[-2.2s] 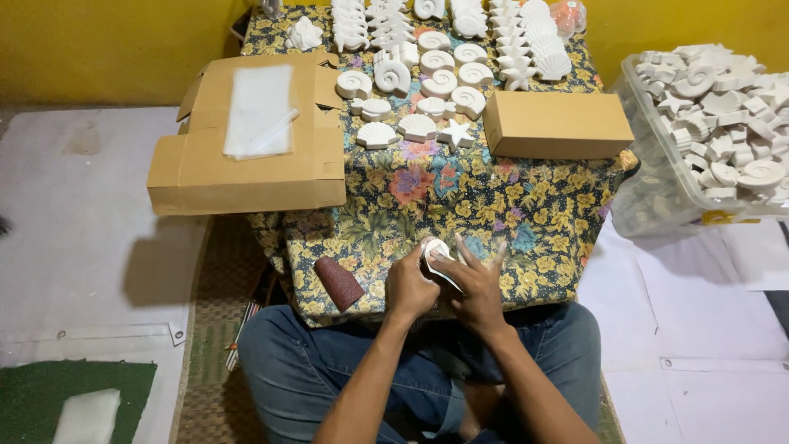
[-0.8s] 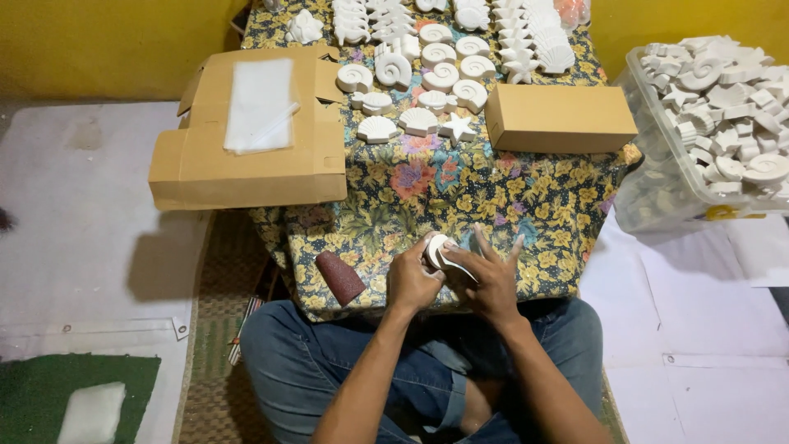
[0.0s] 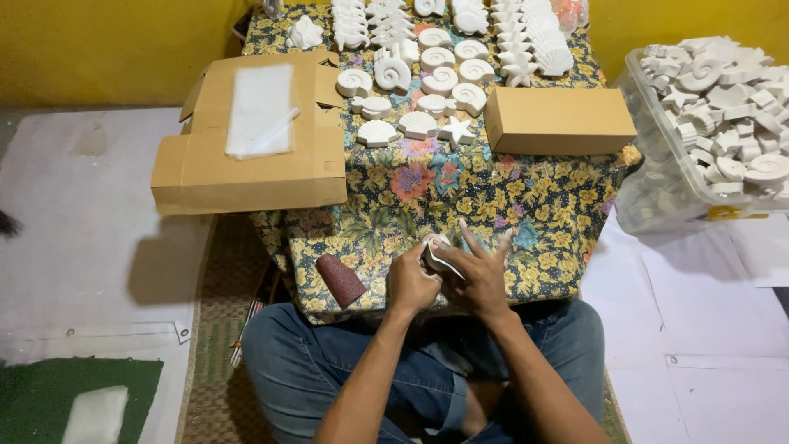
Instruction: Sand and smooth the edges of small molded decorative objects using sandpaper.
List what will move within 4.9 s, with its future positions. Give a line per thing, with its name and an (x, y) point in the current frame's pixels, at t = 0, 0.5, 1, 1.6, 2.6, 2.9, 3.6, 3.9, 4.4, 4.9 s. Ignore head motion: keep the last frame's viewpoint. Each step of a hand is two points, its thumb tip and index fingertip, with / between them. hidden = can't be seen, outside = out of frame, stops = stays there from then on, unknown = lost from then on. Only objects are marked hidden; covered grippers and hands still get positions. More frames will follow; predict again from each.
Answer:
white molded spiral shell: (436, 250) (438, 250) (439, 254) (439, 253) (441, 260) (443, 261) (444, 268) (439, 274) (443, 276) (448, 265)
folded dusty sandpaper: (444, 263) (448, 261) (453, 265) (451, 263) (484, 260) (483, 256) hidden hidden hidden hidden
left hand: (438, 271)/(434, 238) (440, 271)/(436, 238) (442, 275)/(435, 237) (441, 276)/(435, 239) (454, 285)/(440, 238) (449, 285)/(440, 236) (454, 294)/(450, 258) (442, 291)/(451, 262) (436, 292)/(451, 271) (449, 285)/(443, 231)
right hand: (437, 269)/(431, 255) (442, 265)/(436, 252) (449, 270)/(441, 253) (445, 268)/(438, 249) (460, 262)/(481, 227) (443, 270)/(447, 242) (447, 274)/(444, 251) (444, 279)/(432, 261) (441, 285)/(432, 262) (449, 265)/(454, 250)

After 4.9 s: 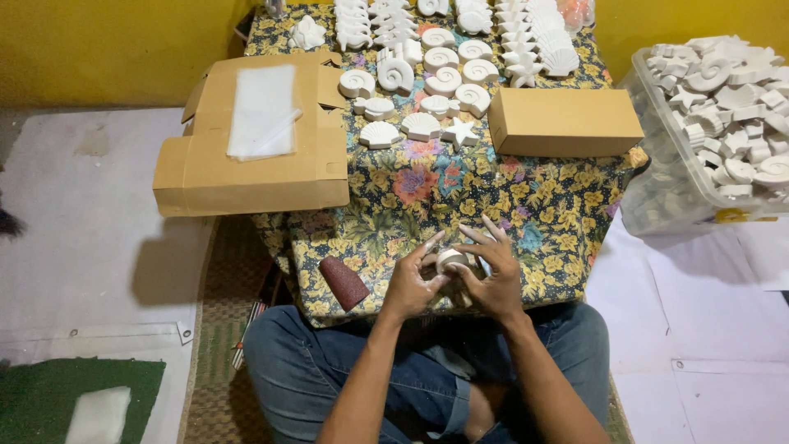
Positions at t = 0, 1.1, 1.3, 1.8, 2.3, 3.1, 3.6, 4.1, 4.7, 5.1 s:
white molded spiral shell: (450, 263) (447, 259) (445, 260) (442, 255) (442, 254) (443, 252) (443, 252) (441, 252) (436, 248) (434, 250)
left hand: (451, 282)/(445, 228) (442, 259)/(439, 233) (431, 243)/(444, 234) (439, 256)/(438, 230) (437, 257)/(435, 230) (439, 258)/(437, 230) (438, 257)/(436, 229) (438, 257)/(436, 229) (427, 250)/(428, 226) (424, 247)/(424, 225)
right hand: (452, 262)/(456, 247) (450, 276)/(456, 236) (444, 283)/(449, 239) (449, 280)/(450, 258) (438, 289)/(439, 247) (443, 273)/(447, 245) (443, 272)/(448, 249) (452, 260)/(474, 271) (447, 264)/(469, 225) (435, 282)/(431, 270)

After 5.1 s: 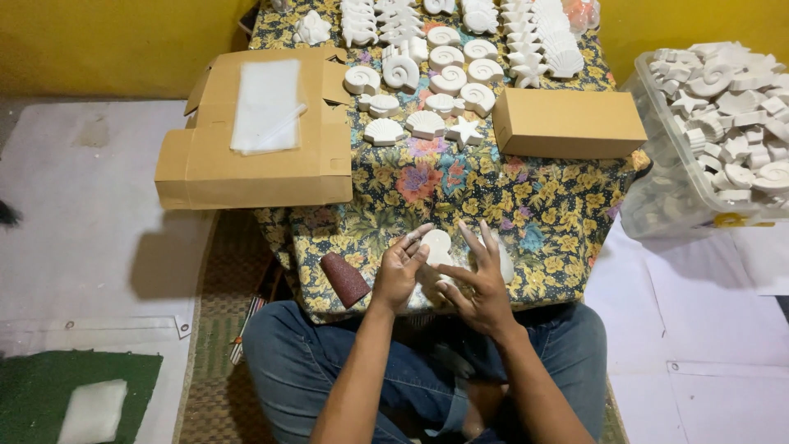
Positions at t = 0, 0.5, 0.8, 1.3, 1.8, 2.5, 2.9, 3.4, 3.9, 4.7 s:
white molded spiral shell: (436, 248) (436, 246) (435, 245) (433, 242) (428, 246) (433, 252) (434, 268) (436, 280) (445, 279) (453, 272)
left hand: (427, 245)/(427, 223) (428, 246)/(429, 221) (427, 246)/(427, 226) (425, 245)/(426, 225) (422, 249)/(423, 225) (423, 252)/(432, 230) (418, 257)/(431, 243) (447, 274)/(437, 261) (464, 290)/(433, 230) (440, 271)/(422, 243)
right hand: (437, 280)/(433, 268) (433, 288)/(431, 263) (424, 289)/(432, 246) (426, 285)/(434, 244) (432, 278)/(448, 239) (432, 276)/(453, 238) (427, 286)/(440, 244) (444, 295)/(467, 250) (437, 295)/(478, 251) (443, 288)/(492, 239)

